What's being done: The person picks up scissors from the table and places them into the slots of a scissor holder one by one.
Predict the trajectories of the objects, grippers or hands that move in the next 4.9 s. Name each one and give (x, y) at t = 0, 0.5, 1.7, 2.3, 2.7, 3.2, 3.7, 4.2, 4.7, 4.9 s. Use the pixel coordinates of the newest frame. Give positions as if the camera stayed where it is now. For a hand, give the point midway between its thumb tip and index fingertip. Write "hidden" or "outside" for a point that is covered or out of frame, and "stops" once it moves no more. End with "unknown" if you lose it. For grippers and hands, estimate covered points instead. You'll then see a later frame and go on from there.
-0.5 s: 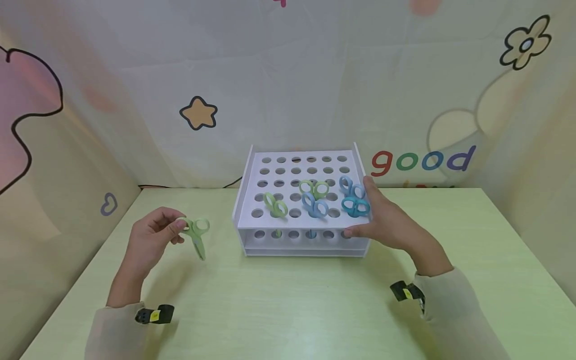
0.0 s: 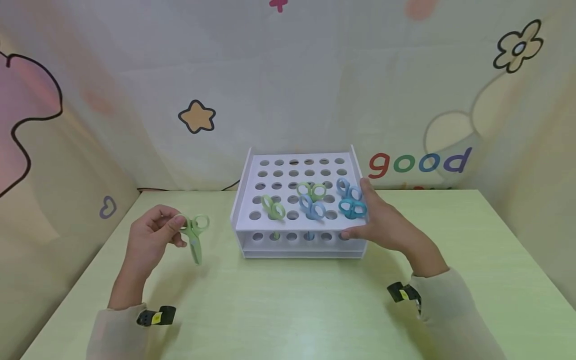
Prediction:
light green scissors: (193, 235) (201, 224) (216, 183) (246, 176) (254, 176) (258, 174) (262, 177) (266, 180) (270, 189) (271, 190)
left hand: (195, 217) (201, 205) (212, 175) (240, 172) (249, 171) (251, 169) (255, 172) (261, 174) (266, 181) (268, 181)

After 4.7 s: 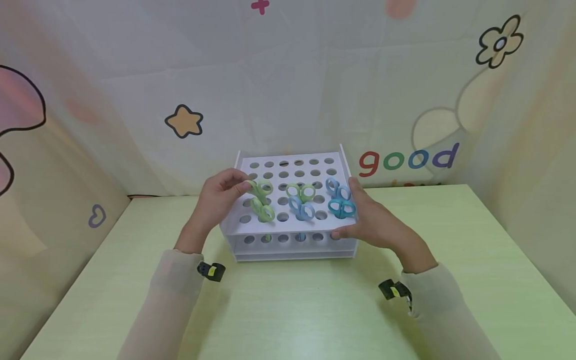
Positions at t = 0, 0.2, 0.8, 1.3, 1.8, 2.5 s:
left hand: (256, 183) (258, 184) (259, 189) (259, 190) (260, 189) (250, 194)

